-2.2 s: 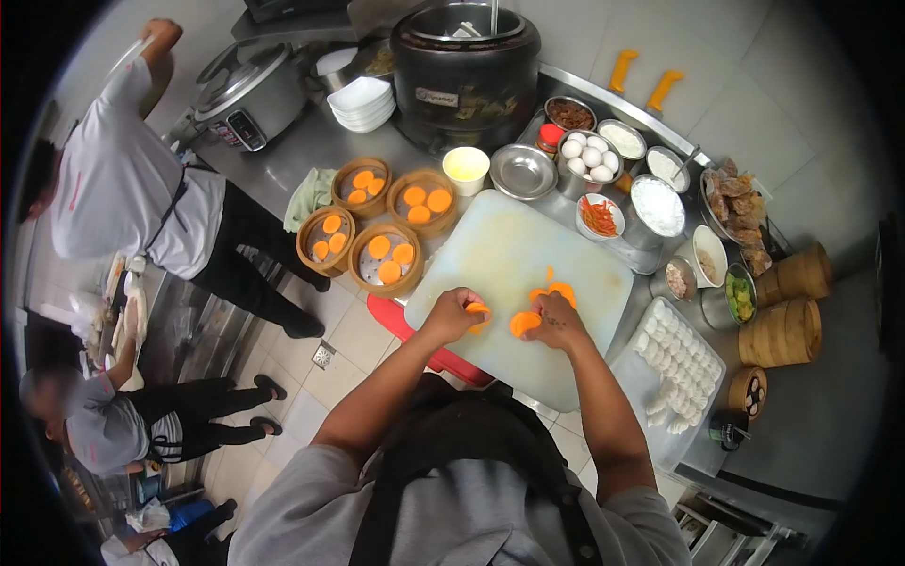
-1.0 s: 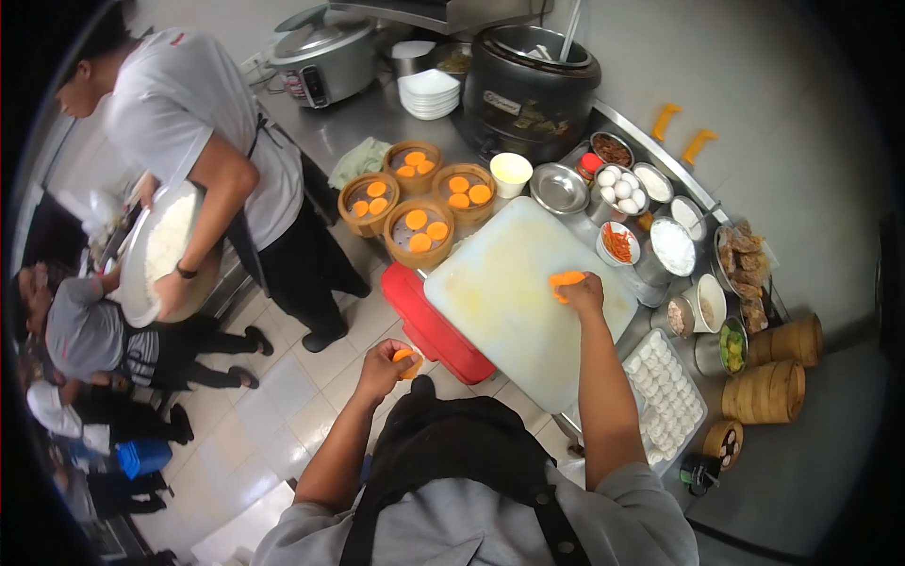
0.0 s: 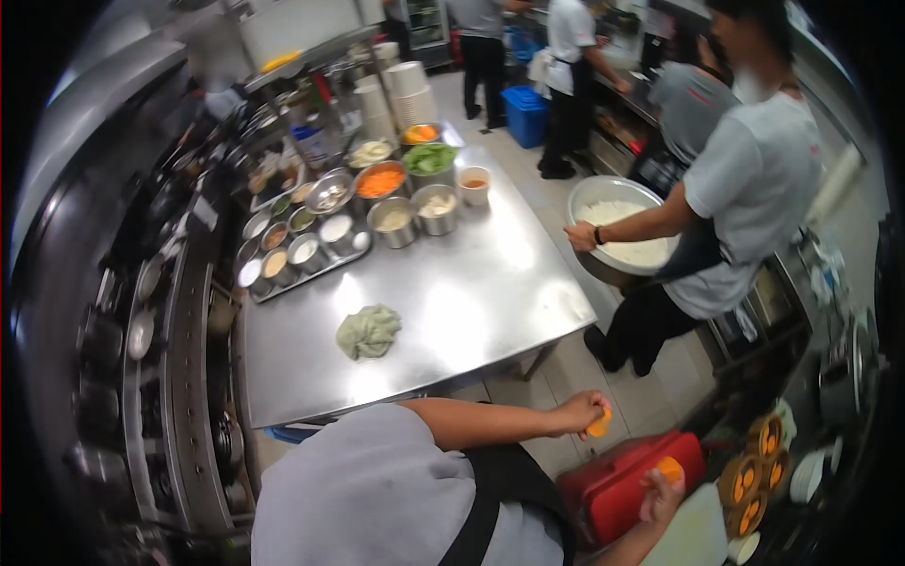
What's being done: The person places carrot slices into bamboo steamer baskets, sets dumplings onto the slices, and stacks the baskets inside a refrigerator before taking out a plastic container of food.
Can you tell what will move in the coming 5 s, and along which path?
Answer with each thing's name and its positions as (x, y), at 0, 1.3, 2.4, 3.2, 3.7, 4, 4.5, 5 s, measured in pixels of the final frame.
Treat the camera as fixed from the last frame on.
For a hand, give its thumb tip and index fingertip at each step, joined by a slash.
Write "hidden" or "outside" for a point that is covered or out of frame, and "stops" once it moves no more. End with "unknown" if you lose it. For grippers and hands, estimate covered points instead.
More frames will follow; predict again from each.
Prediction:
carrot slices: (600, 420) (406, 250) (394, 188) (393, 117) hidden hidden hidden hidden
carrot slices: (669, 470) (413, 252) (398, 190) (394, 120) hidden hidden hidden hidden
left hand: (603, 408)/(606, 408) (400, 242)/(407, 241) (395, 178)/(389, 178) (393, 114)/(386, 109) (401, 123)/(398, 130) (394, 95)/(394, 88) (541, 105)/(540, 95) outside
right hand: (655, 468)/(668, 459) (411, 242)/(414, 239) (498, 251)/(499, 250) (544, 236)/(549, 234) (594, 275)/(600, 276) (604, 295)/(611, 293) (594, 486)/(603, 489) outside

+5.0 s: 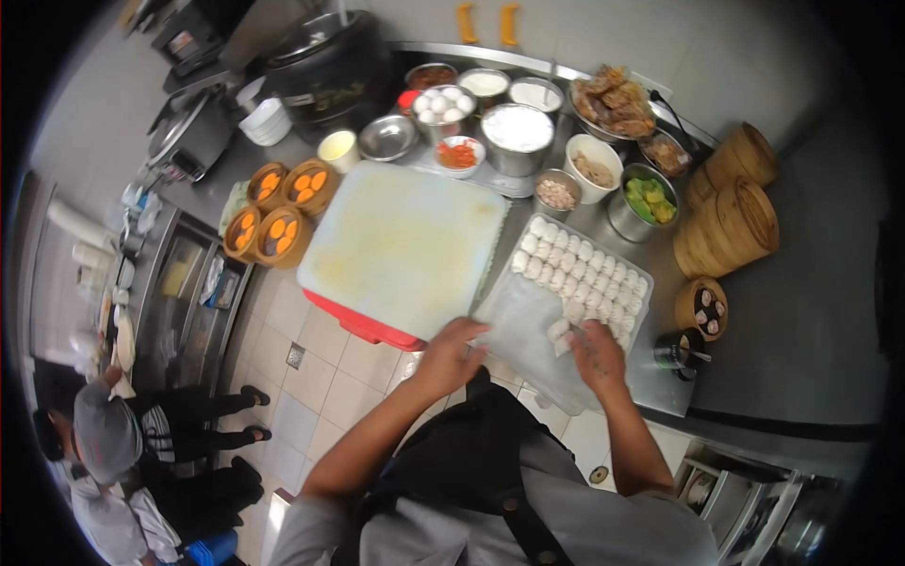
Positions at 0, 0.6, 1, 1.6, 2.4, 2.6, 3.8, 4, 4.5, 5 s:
handful of white dumplings: (567, 337) (564, 350) (510, 272) (294, 176) (306, 183) stops
left hand: (482, 346)/(488, 324) (548, 357)/(562, 333) (498, 289)/(510, 256) (283, 179)/(281, 168) (291, 178)/(290, 172) (305, 164)/(306, 154) (531, 305)/(546, 273) (540, 322)/(561, 290) (588, 316)/(573, 304) (524, 375)/(540, 365)
right hand: (574, 340)/(586, 325) (556, 362)/(570, 325) (497, 277)/(512, 246) (298, 177)/(303, 162) (408, 241)/(413, 223) (540, 305)/(553, 293) (577, 331)/(612, 317) (584, 339)/(621, 323) (634, 327)/(624, 334) (633, 310)/(631, 325)

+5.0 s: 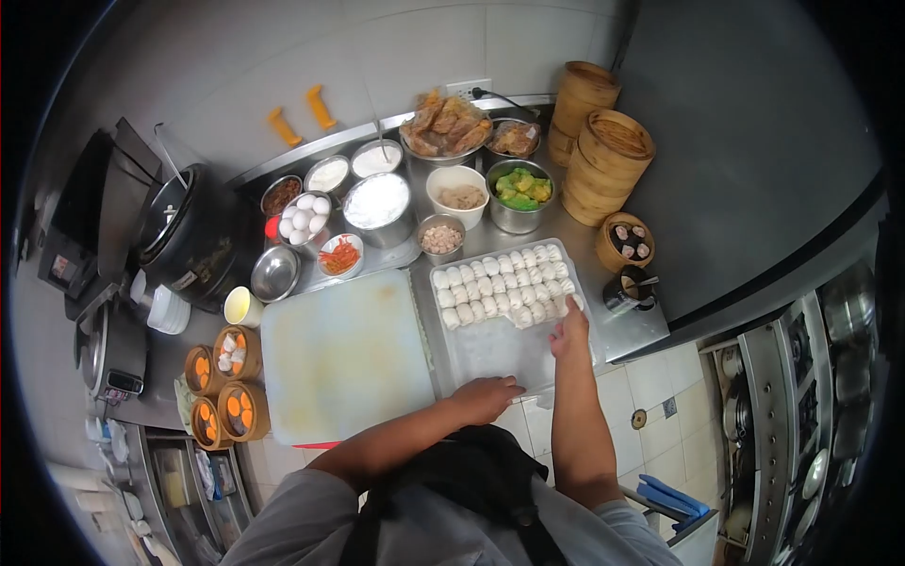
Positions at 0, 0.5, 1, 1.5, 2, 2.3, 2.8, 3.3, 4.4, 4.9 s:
handful of white dumplings: hidden hidden (495, 345) (480, 352) (427, 331) (314, 383) (230, 421) (237, 412) stops
handful of white dumplings: hidden hidden (527, 326) (528, 334) (525, 325) (525, 325) (525, 325) (525, 325) (525, 323) (510, 349)
left hand: (511, 405)/(519, 387) (503, 403)/(511, 384) (506, 360)/(498, 338) (494, 352)/(478, 338) (394, 320)/(409, 337) (272, 397)/(278, 386) (215, 432)/(216, 424) (216, 427)/(214, 417) (296, 394)/(294, 385) (493, 379)/(495, 332)
right hand: (565, 290)/(572, 301) (540, 290)/(563, 300) (515, 324)/(536, 312) (532, 324)/(548, 317) (404, 347)/(411, 338) (311, 386)/(305, 371) (220, 434)/(197, 412) (224, 434)/(215, 411) (531, 329)/(552, 297) (519, 372)/(518, 326)

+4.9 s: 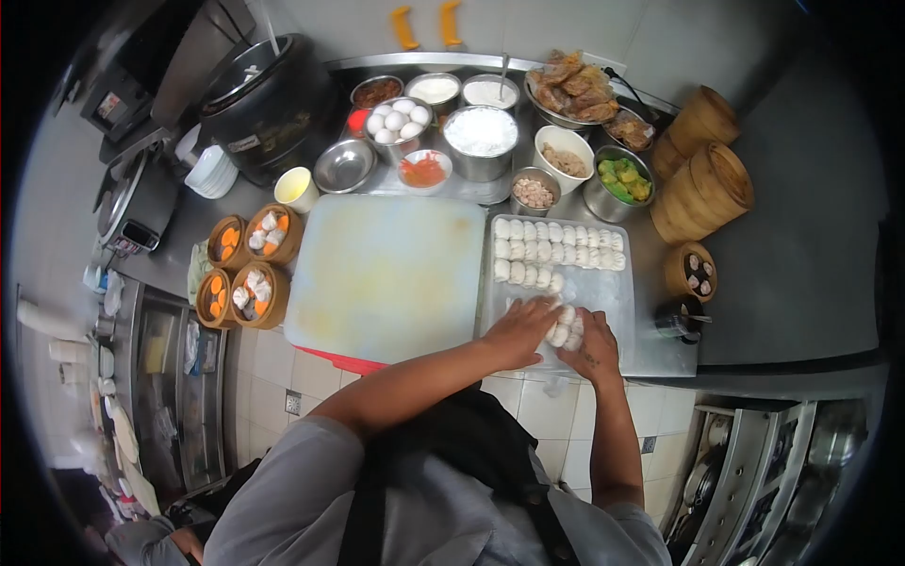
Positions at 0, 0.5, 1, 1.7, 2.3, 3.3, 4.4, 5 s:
handful of white dumplings: (566, 327) (559, 329) (433, 286) (199, 249) (216, 241) stops
handful of white dumplings: hidden hidden hidden hidden hidden (541, 318) (519, 301) (205, 289)
left hand: (539, 350)/(561, 305) (528, 347)/(550, 301) (429, 278)/(425, 254) (192, 249)/(194, 244) (199, 232)/(199, 226) (515, 318)/(524, 296) (197, 225)/(188, 227) (197, 285)/(207, 287)
right hand: (563, 353)/(580, 307) (560, 349)/(562, 304) (421, 297)/(420, 266) (200, 250)/(202, 237) (325, 251)/(316, 226) (542, 337)/(552, 309) (520, 296)/(526, 280) (190, 276)/(205, 274)

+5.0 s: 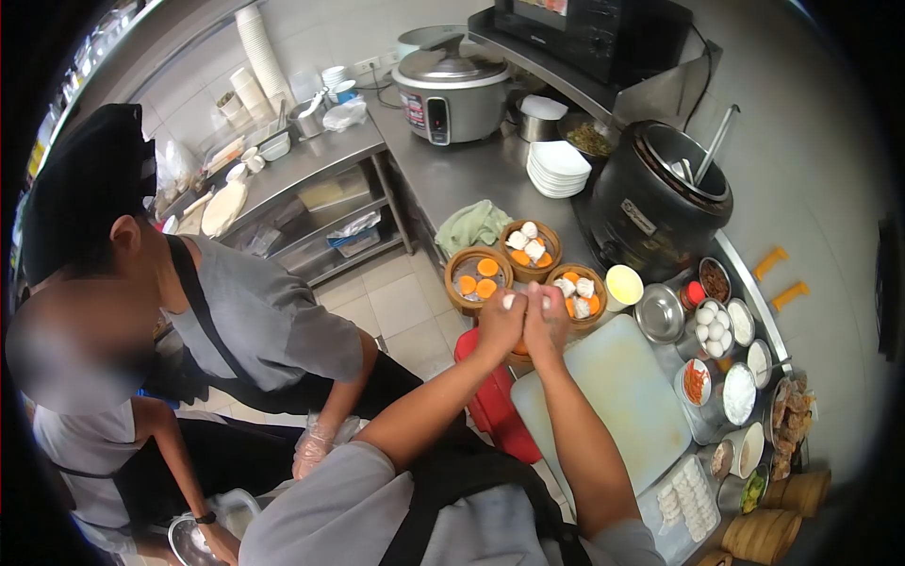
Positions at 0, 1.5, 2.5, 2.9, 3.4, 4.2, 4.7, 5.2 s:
bamboo steamer basket: (478, 279) (478, 279) (478, 279) (478, 279) (478, 279) (476, 279) (458, 269) (512, 324)
bamboo steamer basket: (522, 350) (522, 350) (522, 350) (522, 350) (522, 350) (522, 350) (523, 329) (595, 379)
handful of white dumplings: (530, 323) (530, 323) (530, 323) (530, 323) (530, 323) (530, 323) (529, 323) (603, 374)
handful of white dumplings: (525, 301) (465, 272) (468, 271) (469, 273) (484, 268) (472, 278) (456, 267) (510, 328)
left hand: (522, 290)/(520, 295) (475, 272)/(470, 267) (449, 244)/(451, 252) (472, 270)/(461, 250) (493, 269)/(487, 254) (453, 262)/(449, 272) (440, 276)/(427, 259) (481, 326)/(482, 301)
right hand: (534, 282)/(536, 288) (478, 279)/(478, 256) (472, 279)/(486, 258) (569, 335)/(581, 323) (667, 537)/(681, 537) (627, 448)/(638, 437) (536, 343)/(552, 343) (622, 400)/(622, 395)

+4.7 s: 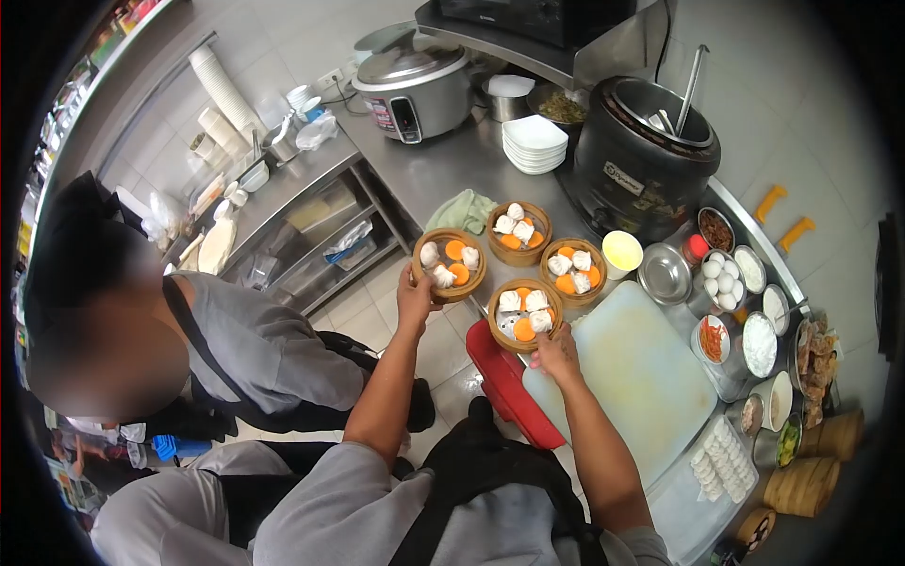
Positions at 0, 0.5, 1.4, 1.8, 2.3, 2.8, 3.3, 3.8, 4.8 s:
bamboo steamer basket: (448, 265) (511, 311) (586, 404) stops
bamboo steamer basket: (519, 232) (519, 232) (519, 232) (519, 232) (519, 232) (519, 232) (519, 232) (519, 233) (630, 350)
bamboo steamer basket: (574, 272) (574, 272) (574, 272) (574, 272) (573, 270) (624, 386) (626, 385) (626, 383) (630, 425)
bamboo steamer basket: (525, 314) (604, 354) (612, 383) (601, 394) stops
handful of white dumplings: (574, 269) (574, 269) (574, 269) (574, 269) (571, 265) (628, 383) (630, 381) (629, 382) hidden
handful of white dumplings: (529, 307) (611, 349) (620, 380) (618, 380) (618, 380) hidden hidden hidden hidden
handful of white dumplings: (515, 225) (515, 225) (515, 225) (515, 225) (515, 225) (515, 225) (515, 225) (514, 224) (639, 353)
handful of white dumplings: (445, 263) (508, 316) hidden hidden hidden hidden hidden hidden hidden
left hand: (430, 275)/(416, 260) (477, 319)/(475, 293) (590, 374)/(582, 357) (542, 303)/(527, 295) (555, 270)/(552, 291) (597, 392)/(585, 400) (605, 400)/(593, 384) (513, 247)/(505, 253) (619, 383)/(606, 381)
right hand: (538, 326)/(557, 323) (635, 373)/(634, 367) (642, 404)/(638, 394) (680, 367)/(681, 359) (680, 405)/(683, 396) (618, 441)/(678, 369) (620, 440)/(676, 370) (611, 436)/(670, 367) (639, 447)/(706, 365)

